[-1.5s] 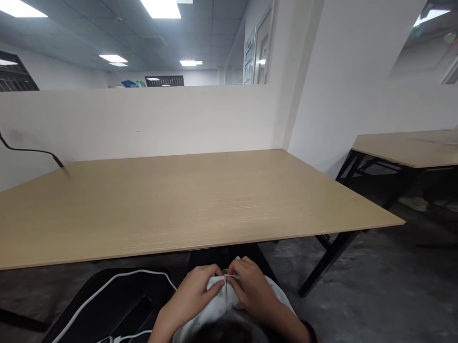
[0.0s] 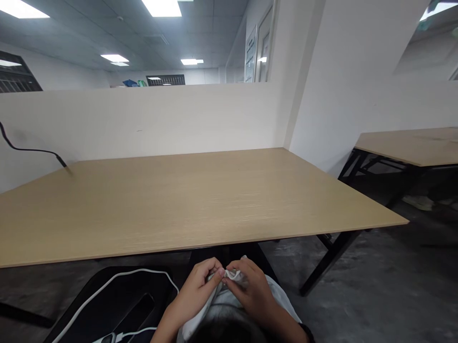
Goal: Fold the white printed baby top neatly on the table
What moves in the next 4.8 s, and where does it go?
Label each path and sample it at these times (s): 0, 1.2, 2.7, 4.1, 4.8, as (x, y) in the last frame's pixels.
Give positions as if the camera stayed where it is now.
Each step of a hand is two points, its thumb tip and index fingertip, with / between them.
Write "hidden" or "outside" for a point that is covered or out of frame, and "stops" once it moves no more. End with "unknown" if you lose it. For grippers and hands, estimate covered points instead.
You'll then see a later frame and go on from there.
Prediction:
left hand: (226, 269)/(224, 282) (228, 302)/(232, 290) (220, 272)/(222, 280) (225, 270)/(215, 277) unknown
right hand: (227, 279)/(227, 274) (242, 269)/(239, 267) (232, 280)/(226, 277) (232, 281)/(230, 288) (235, 272)/(224, 267)

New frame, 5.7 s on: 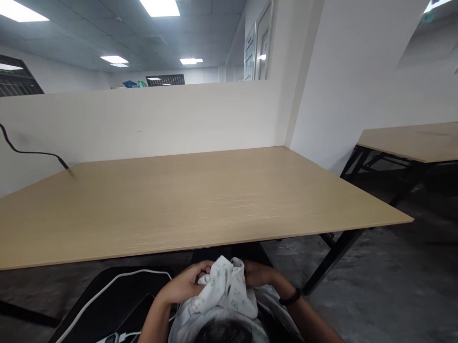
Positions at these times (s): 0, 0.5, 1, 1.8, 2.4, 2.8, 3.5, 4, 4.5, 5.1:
white printed baby top: (223, 286) (223, 284) (231, 241) (238, 240) (229, 219) (225, 205) stops
left hand: (216, 294)/(222, 272) (208, 266)/(213, 234) (202, 243)/(195, 241) (182, 216)/(175, 229) (215, 198)/(211, 192) (213, 188)/(210, 184) (215, 202)/(207, 201) (224, 191)/(222, 196) (222, 193)/(223, 193) (222, 192)/(222, 191)
right hand: (237, 285)/(235, 284) (252, 259)/(247, 249) (271, 218)/(272, 221) (280, 203)/(301, 214) (234, 196)/(236, 187) (230, 187)/(233, 178) (226, 196)/(234, 197) (228, 186)/(234, 192) (228, 191)/(227, 192) (226, 190)/(223, 192)

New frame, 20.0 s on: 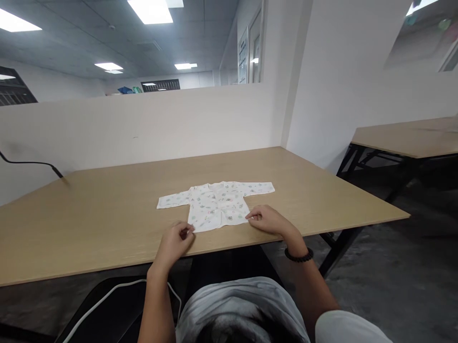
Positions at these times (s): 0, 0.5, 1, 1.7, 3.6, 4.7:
white printed baby top: (218, 205) (219, 209) (223, 208) (225, 217) (220, 207) (220, 212)
left hand: (191, 232)/(194, 233) (200, 254)/(208, 238) (225, 246)/(229, 228) (184, 342)/(196, 336) (185, 198)/(181, 188) (162, 204)/(160, 205)
right hand: (252, 219)/(250, 223) (231, 243)/(231, 222) (167, 223)/(160, 208) (159, 260)/(157, 255) (270, 183)/(268, 179) (270, 193)/(274, 190)

